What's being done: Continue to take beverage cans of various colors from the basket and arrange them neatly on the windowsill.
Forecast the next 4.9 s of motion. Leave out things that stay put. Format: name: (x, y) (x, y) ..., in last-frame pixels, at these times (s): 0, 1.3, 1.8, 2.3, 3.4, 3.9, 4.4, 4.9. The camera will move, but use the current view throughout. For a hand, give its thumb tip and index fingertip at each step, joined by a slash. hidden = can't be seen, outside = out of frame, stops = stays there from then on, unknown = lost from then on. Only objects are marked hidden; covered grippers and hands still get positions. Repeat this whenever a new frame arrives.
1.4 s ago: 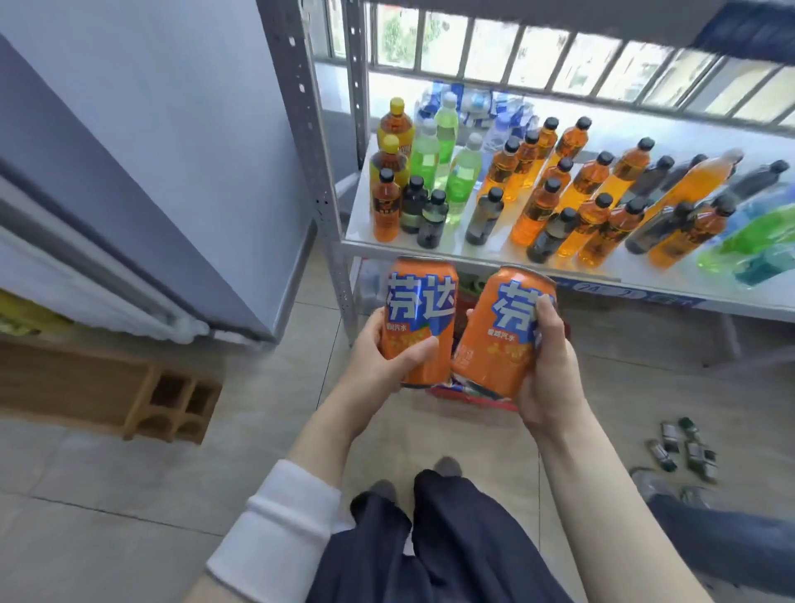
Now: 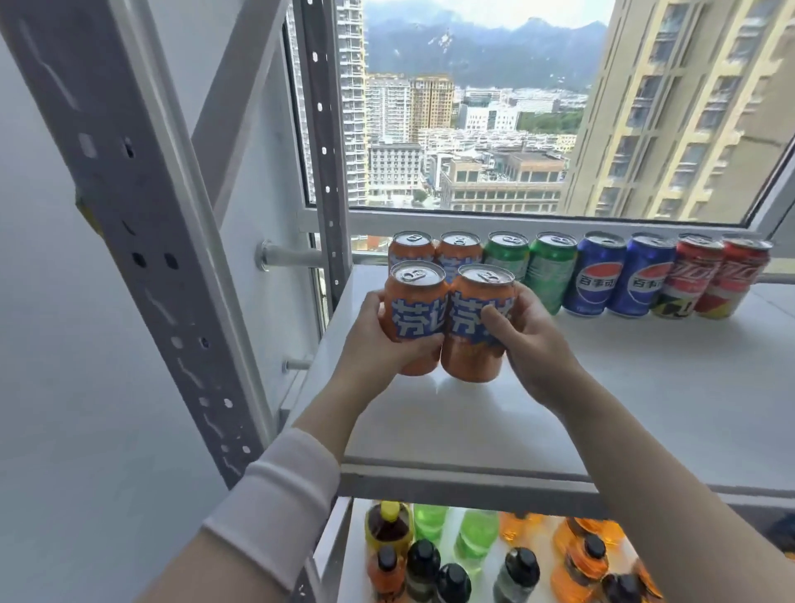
orange Fanta can: (415, 317) (414, 299) (415, 296) (414, 296) (414, 296) (414, 296) hidden hidden
orange Fanta can: (477, 322) (469, 300) (468, 298) (467, 298) (467, 297) (467, 297) hidden hidden
left hand: (439, 344)/(405, 301) (427, 327)/(392, 278) (426, 322)/(396, 273) (432, 323)/(395, 277) (428, 326)/(377, 290) (516, 486)/(476, 425) outside outside
right hand: (474, 311)/(479, 288) (459, 325)/(485, 286) (458, 320)/(485, 281) (459, 320)/(485, 283) (468, 330)/(513, 293) (597, 503)/(632, 445) outside outside

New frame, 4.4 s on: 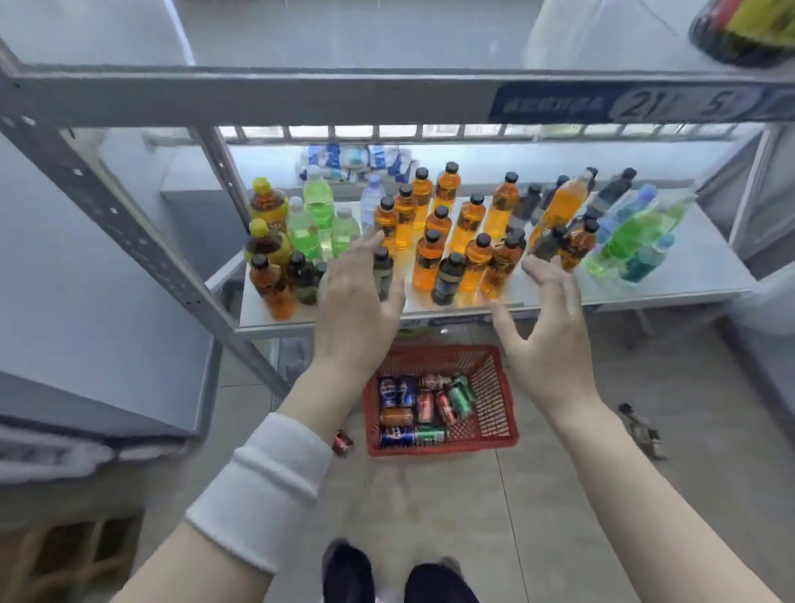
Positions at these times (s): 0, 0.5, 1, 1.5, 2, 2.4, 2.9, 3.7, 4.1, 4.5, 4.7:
green Sprite can: (430, 435) (430, 435) (430, 435) (430, 435) (444, 433) (444, 418) (451, 420) (398, 476) (358, 351) (384, 105) (371, 14)
green Sprite can: (460, 400) (460, 400) (460, 400) (458, 397) (461, 398) (472, 399) (492, 409) (495, 477) (459, 347) (504, 86) outside
left hand: (396, 277)/(378, 232) (462, 397)/(452, 370) (442, 420)/(434, 408) (440, 432)/(441, 421) (443, 438)/(443, 418) (451, 418)/(443, 401) (447, 399)/(451, 403) (420, 474)/(394, 438) (393, 349)/(354, 307) (423, 108)/(369, 62) (420, 33)/outside
right hand: (493, 299)/(521, 261) (525, 405)/(536, 375) (477, 413)/(487, 400) (450, 399)/(467, 389) (451, 398)/(462, 392) (466, 397)/(471, 392) (500, 399)/(475, 405) (493, 488)/(479, 448) (450, 356)/(451, 319) (497, 100)/(491, 75) (478, 22)/outside

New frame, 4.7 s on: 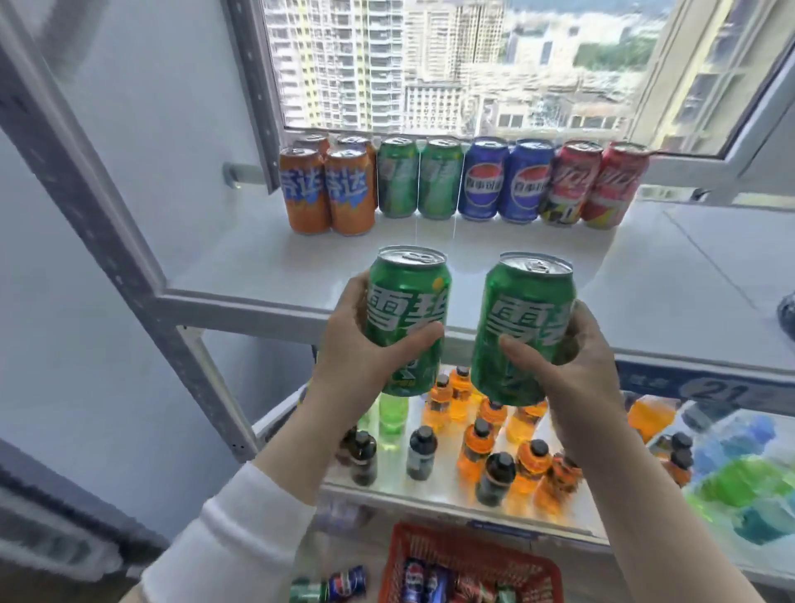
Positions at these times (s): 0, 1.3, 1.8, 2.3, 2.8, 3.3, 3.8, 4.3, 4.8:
green Sprite can: (406, 321) (406, 205) (403, 200) (393, 188) stops
green Sprite can: (522, 328) (463, 220) (461, 212) (443, 197) stops
left hand: (448, 337)/(404, 287) (435, 204)/(431, 140) (421, 202)/(432, 163) (410, 184)/(417, 148) (410, 183)/(417, 147) (411, 175)/(416, 148) (411, 173)/(415, 145) (416, 170)/(418, 138) (444, 220)/(438, 182)
right hand: (495, 357)/(524, 303) (446, 204)/(471, 157) (445, 194)/(462, 163) (425, 173)/(445, 148) (425, 166)/(451, 145) (424, 165)/(451, 146) (425, 165)/(453, 143) (424, 166)/(464, 138) (478, 228)/(513, 197)

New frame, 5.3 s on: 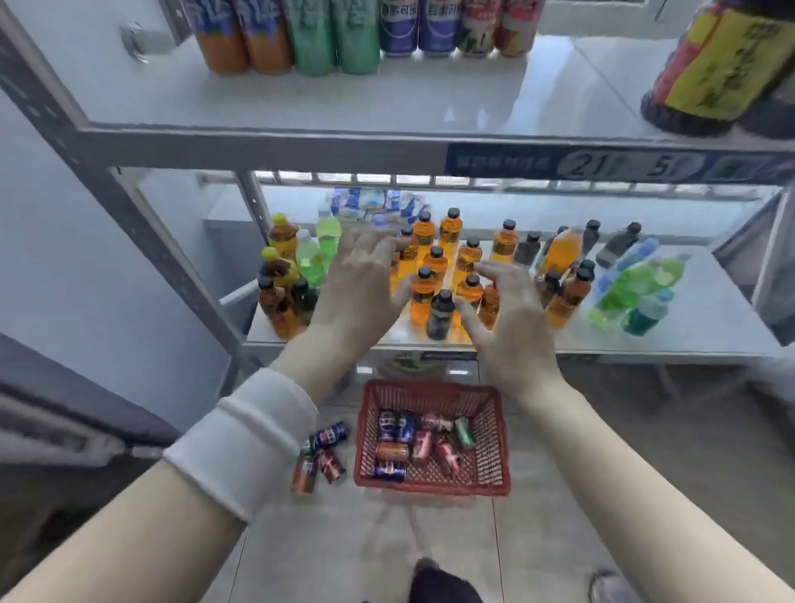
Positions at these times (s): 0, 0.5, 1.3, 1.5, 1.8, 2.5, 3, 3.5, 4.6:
blue Pepsi can: (386, 425) (386, 425) (386, 425) (386, 425) (386, 425) (390, 420) (400, 418) (402, 422) (440, 155)
blue Pepsi can: (406, 428) (406, 428) (406, 428) (406, 428) (406, 426) (416, 424) (429, 426) (440, 423) (518, 167)
left hand: (409, 274)/(399, 242) (392, 451)/(387, 420) (395, 471)/(396, 465) (391, 461)/(392, 452) (386, 464)/(387, 455) (394, 433)/(377, 419) (408, 424)/(404, 425) (411, 430)/(405, 426) (457, 174)/(432, 145)
right hand: (454, 297)/(473, 268) (448, 474)/(461, 444) (419, 450)/(428, 441) (408, 434)/(419, 432) (400, 422)/(416, 421) (405, 421)/(416, 414) (422, 422)/(428, 419) (431, 416)/(434, 415) (506, 166)/(515, 150)

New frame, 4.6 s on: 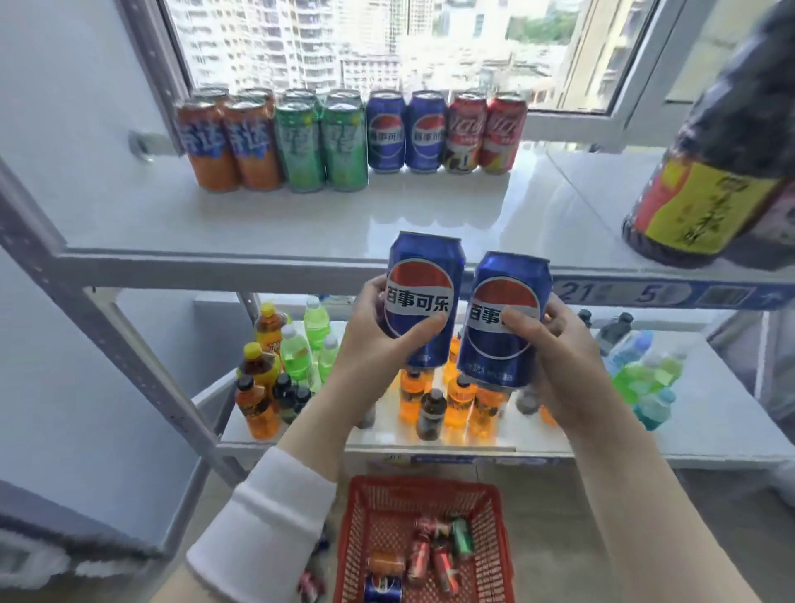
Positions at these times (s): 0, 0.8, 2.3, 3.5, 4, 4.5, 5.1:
blue Pepsi can: (421, 300) (408, 157) (389, 137) (389, 132) (384, 128) (384, 128) hidden
blue Pepsi can: (503, 320) (457, 167) (435, 146) (431, 140) (430, 142) (430, 142) hidden
left hand: (439, 320)/(413, 286) (426, 186)/(397, 155) (408, 147)/(409, 106) (407, 141)/(407, 103) (415, 126)/(411, 80) (413, 195)/(406, 146) (409, 495)/(396, 446)
right hand: (489, 323)/(499, 295) (444, 175)/(463, 146) (419, 131)/(428, 105) (421, 124)/(433, 100) (418, 121)/(438, 79) (429, 210)/(452, 161) (477, 509)/(499, 453)

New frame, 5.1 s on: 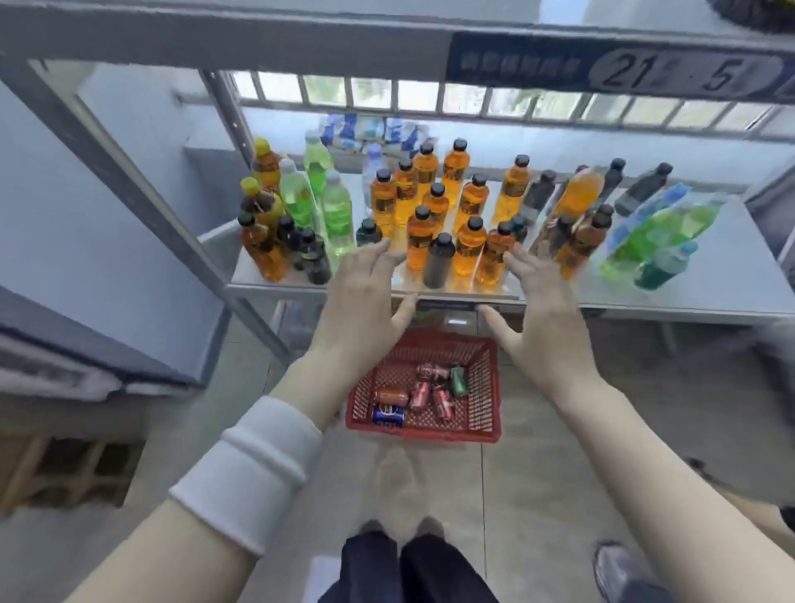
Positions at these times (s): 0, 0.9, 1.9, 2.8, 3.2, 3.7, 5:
red Coca-Cola can: (420, 395) (420, 395) (426, 395) (422, 407) (407, 463) (384, 520) outside
red Coca-Cola can: (442, 403) (442, 403) (444, 402) (462, 414) (479, 494) (476, 555) outside
left hand: (411, 293)/(400, 250) (432, 425)/(425, 405) (433, 399)/(415, 382) (434, 412)/(425, 404) (423, 456)/(408, 454) (398, 548)/(385, 496) outside
right hand: (479, 308)/(508, 258) (472, 416)/(484, 394) (434, 407)/(448, 400) (448, 409)/(458, 409) (465, 493)/(467, 486) (465, 574)/(468, 527) outside

